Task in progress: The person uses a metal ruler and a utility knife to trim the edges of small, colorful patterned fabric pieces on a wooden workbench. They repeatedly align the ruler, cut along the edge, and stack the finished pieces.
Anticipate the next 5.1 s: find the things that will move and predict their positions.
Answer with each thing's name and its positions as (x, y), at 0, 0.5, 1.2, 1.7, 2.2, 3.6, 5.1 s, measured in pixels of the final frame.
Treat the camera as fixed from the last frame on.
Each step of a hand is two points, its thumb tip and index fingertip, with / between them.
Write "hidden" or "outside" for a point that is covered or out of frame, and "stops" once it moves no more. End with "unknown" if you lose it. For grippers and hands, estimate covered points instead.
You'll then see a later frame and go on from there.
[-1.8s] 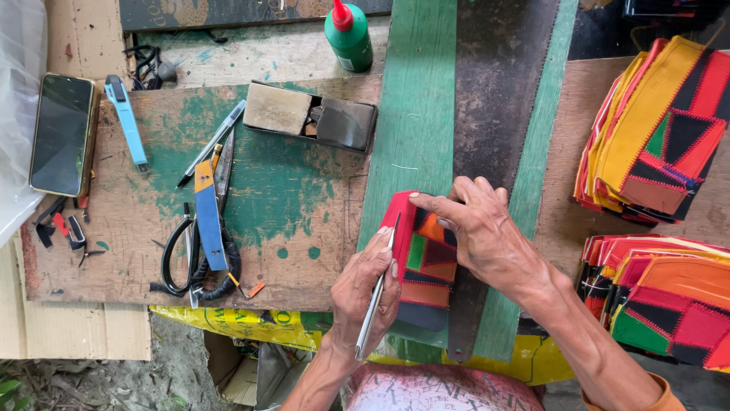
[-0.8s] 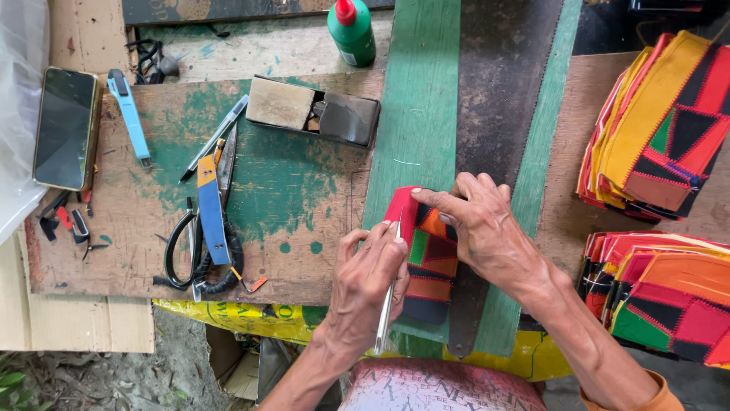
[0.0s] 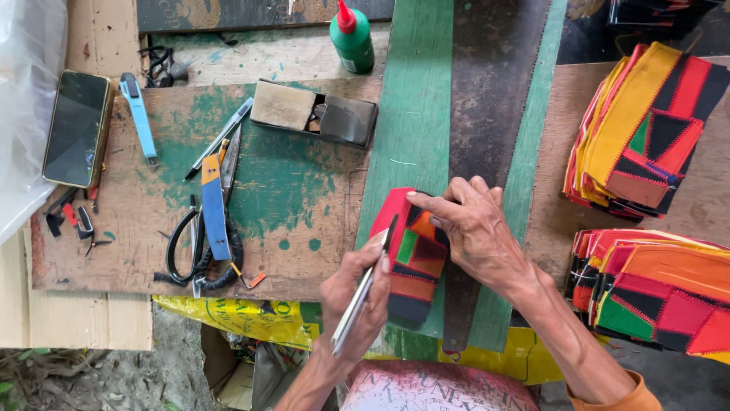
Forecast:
slim metal knife: (363, 291) (376, 286) (379, 289) (382, 291) (380, 287) (388, 286) (379, 293)
left hand: (384, 262)/(380, 252) (392, 263)/(388, 247) (392, 262)/(390, 248) (395, 265)/(394, 250) (395, 260)/(391, 249) (400, 258)/(397, 242) (391, 271)/(394, 256)

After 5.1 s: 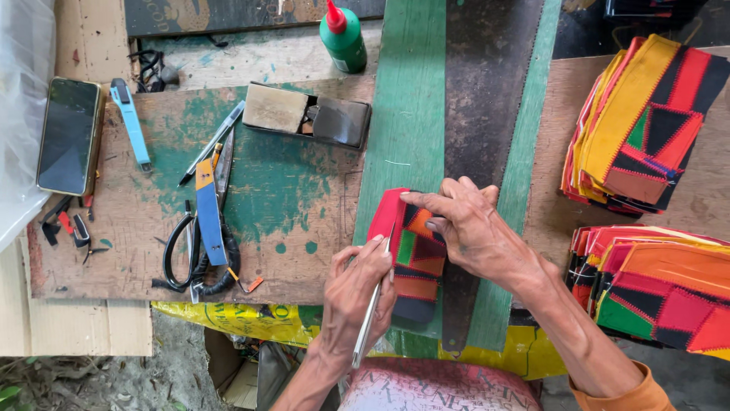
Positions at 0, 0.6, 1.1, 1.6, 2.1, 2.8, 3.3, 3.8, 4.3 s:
slim metal knife: (374, 298) (375, 289) (376, 291) (380, 290) (379, 288) (383, 285) (383, 287) (336, 341) (363, 271)
patchwork fabric piece with red band: (407, 251) (409, 253) (410, 253) (409, 251) (411, 251) (411, 249) (408, 248) (408, 258) (424, 287)
left hand: (386, 275)/(388, 260) (390, 262)/(387, 249) (390, 261)/(388, 250) (392, 265)/(391, 250) (394, 260)/(390, 248) (400, 259)/(396, 250) (394, 273)/(398, 249) (325, 293)/(329, 258) (405, 284)/(402, 253)
right hand: (435, 226)/(404, 199) (437, 228)/(406, 200) (436, 229)/(406, 201) (436, 226)/(406, 199) (437, 227)/(407, 199) (437, 225)/(407, 198) (435, 221)/(405, 194) (438, 227)/(413, 193) (446, 278)/(456, 210)

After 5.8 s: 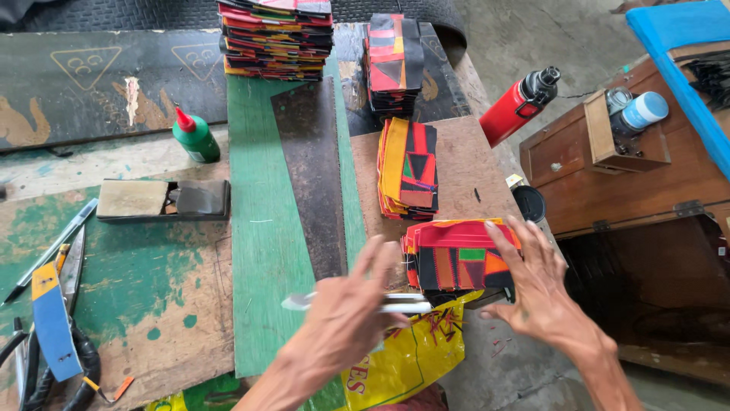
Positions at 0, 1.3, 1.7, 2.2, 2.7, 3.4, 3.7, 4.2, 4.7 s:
slim metal knife: (359, 303) (429, 260) (341, 273) (317, 358) (145, 386) (83, 385) (88, 383) (106, 377) (242, 382)
patchwork fabric piece with red band: (465, 255) (477, 247) (485, 250) stops
patchwork fabric piece with yellow band: (409, 164) (409, 164) (409, 164) (418, 159) (434, 157) (259, 275) (257, 275) (254, 276) (247, 269)
dark metal saw blade: (316, 188) (316, 188) (316, 188) (316, 188) (249, 202) (207, 201) (208, 198) (219, 199) (271, 199)
left hand: (398, 323)/(383, 247) (446, 261)/(435, 233) (337, 286)/(340, 287) (340, 366)/(349, 360) (192, 367)/(196, 368) (126, 348)/(141, 350) (130, 348)/(145, 350) (151, 352)/(164, 359) (265, 365)/(271, 387)
right hand: (484, 317)/(491, 224) (507, 231)/(505, 209) (523, 191)/(531, 168) (410, 159)/(412, 109) (471, 135)/(470, 98) (292, 297)/(300, 272) (287, 299)/(297, 273) (289, 298)/(297, 270) (313, 257)/(317, 233)

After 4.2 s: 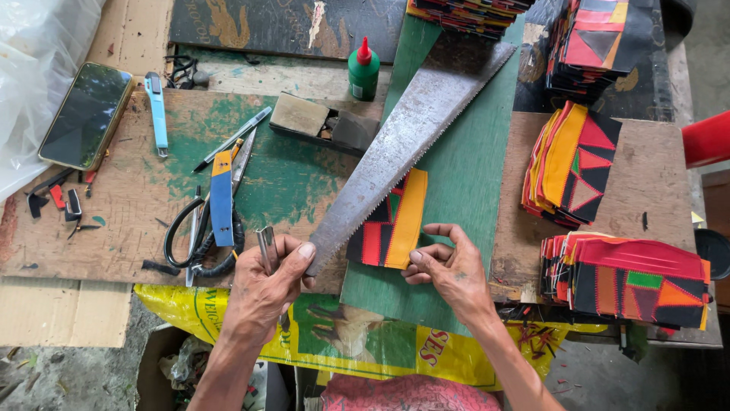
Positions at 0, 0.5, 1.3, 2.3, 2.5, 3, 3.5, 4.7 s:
slim metal knife: (270, 257) (357, 307) (365, 327) (346, 261) (349, 263) (370, 332) stops
dark metal saw blade: (408, 137) (443, 154) (458, 166) (455, 165) stops
left hand: (306, 251)/(310, 261) (382, 302)/(378, 322) (390, 316)/(392, 332) (359, 254)/(345, 266) (359, 256)/(347, 265) (389, 325)/(386, 341) (392, 318)/(392, 345) (394, 315)/(393, 344)
right hand: (415, 253)/(424, 230) (453, 223)/(463, 201) (429, 214)/(431, 182) (428, 212)/(431, 181) (427, 213)/(431, 182) (427, 211)/(429, 180) (425, 210)/(430, 177) (422, 221)/(427, 185)

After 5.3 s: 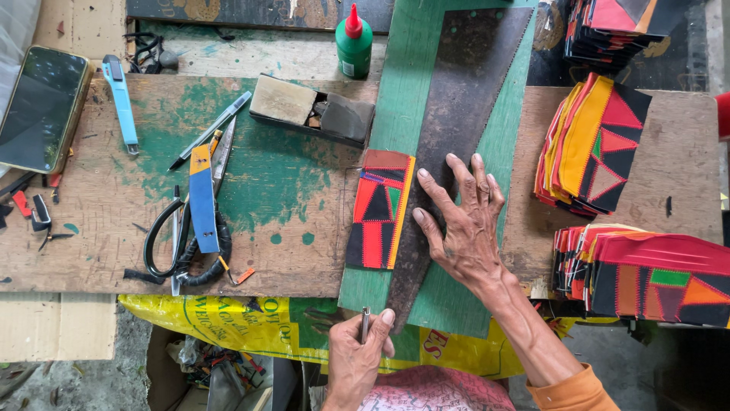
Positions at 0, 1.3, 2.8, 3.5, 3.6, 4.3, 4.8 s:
slim metal knife: (365, 325) (363, 327) (350, 339) (382, 232) (382, 231) (389, 230) (392, 226)
left hand: (390, 313)/(392, 336) (388, 315)/(389, 339) (373, 308)/(365, 289) (401, 202)/(397, 191) (402, 201)/(397, 190) (407, 197)/(402, 185) (410, 199)/(407, 184)
right hand: (419, 214)/(422, 175) (413, 223)/(419, 177) (407, 252)/(417, 182) stops

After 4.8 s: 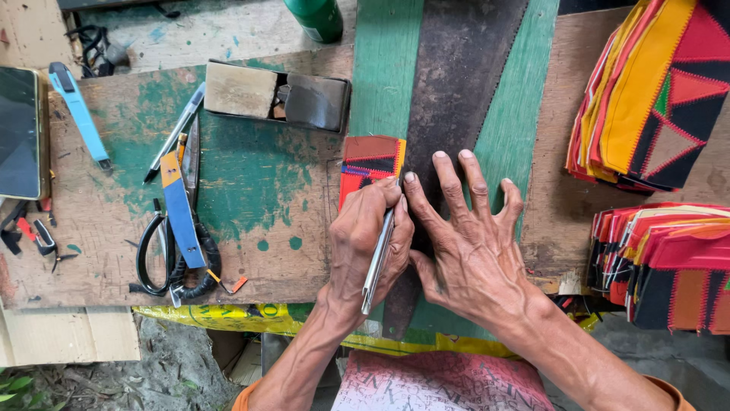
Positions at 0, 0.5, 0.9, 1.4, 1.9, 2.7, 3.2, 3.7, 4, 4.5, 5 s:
slim metal knife: (381, 245) (377, 325) (377, 333) (357, 338) (372, 245) (382, 246) (380, 285) (375, 334) (375, 336) (356, 267) (372, 244)
left hand: (404, 206)/(396, 190) (394, 283)/(389, 268) (392, 297)/(386, 285) (382, 290)/(375, 283) (392, 210)/(386, 202) (405, 206)/(396, 196) (397, 244)/(390, 220) (390, 296)/(385, 284) (388, 297)/(384, 286) (383, 227)/(376, 219) (392, 207)/(387, 199)

